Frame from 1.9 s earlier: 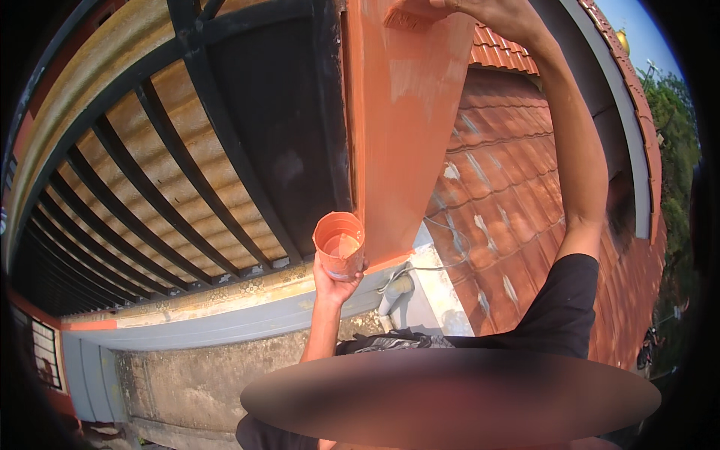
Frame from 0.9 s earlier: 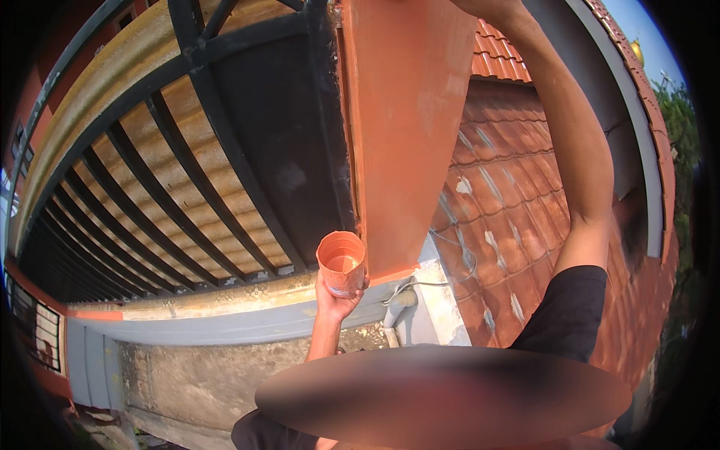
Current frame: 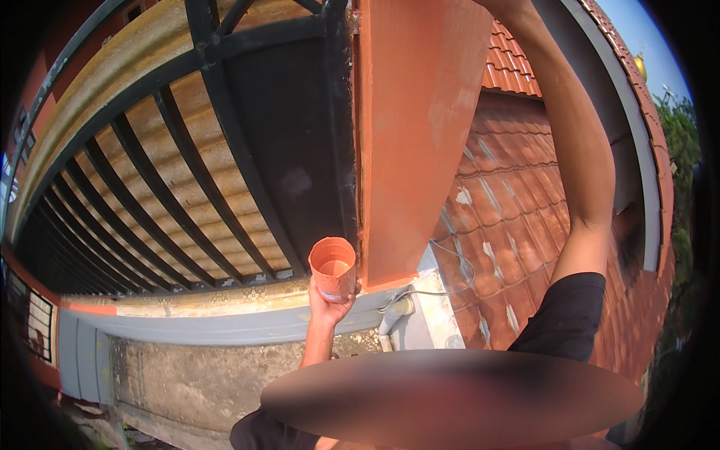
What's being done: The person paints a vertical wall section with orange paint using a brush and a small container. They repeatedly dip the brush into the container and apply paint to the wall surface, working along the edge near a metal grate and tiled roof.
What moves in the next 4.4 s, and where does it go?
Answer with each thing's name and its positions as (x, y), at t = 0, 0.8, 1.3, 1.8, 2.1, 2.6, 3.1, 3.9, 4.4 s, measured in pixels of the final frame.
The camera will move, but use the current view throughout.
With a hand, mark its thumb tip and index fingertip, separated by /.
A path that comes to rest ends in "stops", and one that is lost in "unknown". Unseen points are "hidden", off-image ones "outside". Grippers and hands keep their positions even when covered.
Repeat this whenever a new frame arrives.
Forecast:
small orange paint container: (333, 269) (326, 268) (319, 266) (333, 265) (346, 268) (351, 266) (355, 265) (342, 279) (361, 277)
orange paintbrush: (416, 67) outside outside (465, 54) (484, 84) (476, 137) (468, 177) (407, 232) hidden
left hand: (318, 269)/(344, 265) (309, 270)/(337, 264) (302, 268)/(331, 264) (318, 266)/(346, 262) (330, 268)/(358, 266) (336, 264)/(365, 262) (341, 262)/(369, 262) (330, 277)/(357, 276) (349, 275)/(376, 275)

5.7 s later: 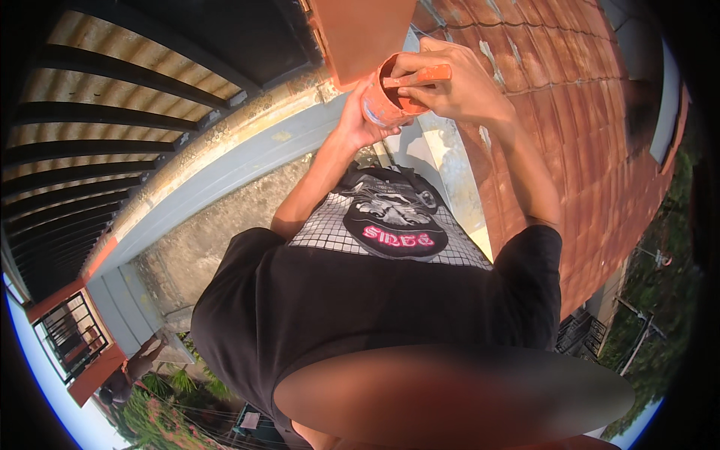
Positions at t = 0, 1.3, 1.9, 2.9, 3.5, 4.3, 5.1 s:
small orange paint container: (390, 92) (396, 62) (368, 61) (352, 49) (340, 57) (324, 61) (329, 73)
orange paintbrush: (414, 81) (479, 7) hidden hidden hidden hidden hidden
left hand: (366, 71)/(404, 82) (352, 37)/(397, 48) (305, 47)/(376, 47) (310, 38)/(368, 38) (297, 50)/(353, 47) (282, 55)/(341, 49) (294, 66)/(348, 63)
right hand: (403, 91)/(401, 74) (470, 2)/outside unknown

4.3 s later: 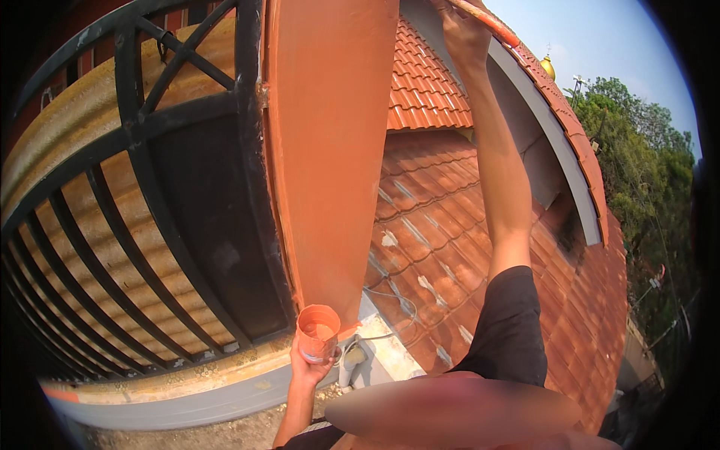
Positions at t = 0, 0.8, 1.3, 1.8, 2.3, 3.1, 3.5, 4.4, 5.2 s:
small orange paint container: (317, 333) (320, 339) (324, 336) (334, 343) (331, 332) (324, 341) (312, 342) (211, 369) (194, 390)
orange paintbrush: (467, 8) (440, 53) (396, 254) (470, 183) (393, 282) (376, 305) (380, 280) (288, 324) outside
left hand: (296, 329)/(324, 326) (301, 335)/(328, 333) (310, 335)/(335, 334) (325, 343)/(345, 339) (322, 331)/(341, 329) (316, 342)/(337, 338) (307, 343)/(325, 339) (204, 368)/(224, 371) (186, 383)/(203, 391)
right hand: outside (411, 45)/(407, 32) (388, 258)/(385, 248) (415, 170)/(415, 158) (392, 282)/(389, 277) (378, 305)/(370, 303) (371, 271)/(365, 269) (286, 331)/(280, 324) outside

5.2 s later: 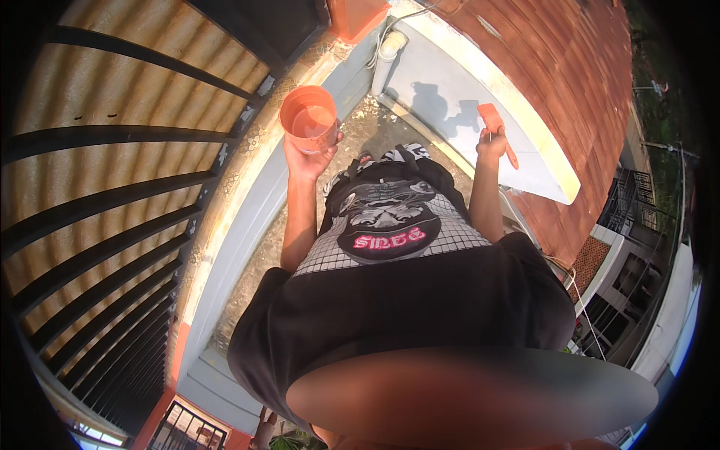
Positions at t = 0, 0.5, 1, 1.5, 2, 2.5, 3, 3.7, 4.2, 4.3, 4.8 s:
small orange paint container: (309, 119) (395, 89) (482, 71) (513, 65) (538, 60) (505, 66) (493, 76) (483, 77) (485, 77) (486, 77) (479, 72)
orange paintbrush: (498, 133) (504, 101) (535, 73) (569, 64) (596, 67) (572, 59) (542, 58) (515, 60) (531, 61) (529, 67) (524, 62)
left hand: (292, 120)/(323, 110) (371, 79)/(407, 85) (467, 57)/(491, 66) (499, 49)/(522, 59) (523, 41)/(541, 51) (486, 49)/(501, 55) (473, 60)/(483, 63) (466, 62)/(478, 62) (467, 63)/(481, 65) (468, 64)/(483, 66) (460, 63)/(472, 64)
right hand: (503, 124)/(499, 121) (508, 98)/(502, 96) (538, 69)/(530, 68) (574, 63)/(568, 60) (601, 66)/(594, 60) (571, 55)/(567, 49) (532, 60)/(530, 55) (509, 66)/(507, 62) (521, 65)/(517, 60) (520, 68)/(517, 61) (514, 60)/(516, 54)

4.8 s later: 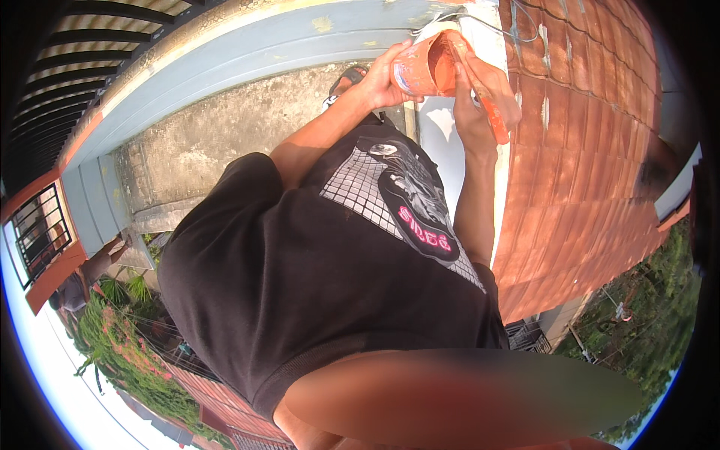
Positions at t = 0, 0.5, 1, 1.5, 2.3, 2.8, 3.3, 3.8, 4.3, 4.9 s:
small orange paint container: (425, 67) (422, 64) (427, 67) (427, 62) (446, 63) (437, 47) (577, 63) (667, 137) stops
orange paintbrush: (475, 81) (494, 65) (513, 82) (524, 88) (533, 96) (547, 122) (607, 142) (635, 150) (640, 148) (648, 128)
left hand: (402, 38)/(427, 54) (394, 34)/(422, 47) (406, 37)/(432, 52) (407, 34)/(434, 51) (423, 33)/(449, 53) (418, 19)/(449, 33) (580, 25)/(582, 65) (670, 114)/(664, 140) stops
right hand: (460, 68)/(467, 58) (478, 51)/(483, 48) (513, 77)/(513, 76) (526, 81)/(524, 81) (542, 94)/(538, 92) (554, 123)/(550, 121) (611, 142)/(607, 142) (637, 144)/(633, 145) (644, 140)/(640, 143) (648, 127)/(648, 127)

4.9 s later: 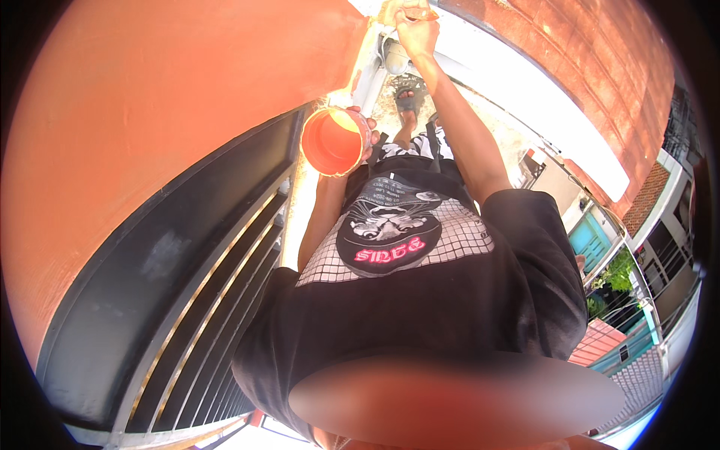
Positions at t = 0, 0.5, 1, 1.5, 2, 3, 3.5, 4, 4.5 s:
small orange paint container: (336, 141) (344, 138) (362, 129) (377, 122) (376, 146) (377, 146) (373, 144) (363, 132) (369, 149)
orange paintbrush: (407, 13) (416, 23) (440, 10) (450, 2) (450, 13) (445, 1) (434, 0) (415, 25) (436, 10)
left hand: (322, 123)/(356, 108) (330, 115)/(362, 101) (347, 106)/(387, 93) (364, 88)/(403, 84) (362, 106)/(402, 107) (369, 111)/(405, 106) (358, 107)/(403, 103) (348, 99)/(393, 94) (354, 114)/(397, 111)
right hand: (406, 13)/(406, 10) (411, 18)/(417, 18) (435, 7)/(442, 8) (444, 3)/(450, 1) (448, 11)/(450, 11) outside/(446, 2) outside (412, 27)/(414, 26) (434, 9)/(435, 8)

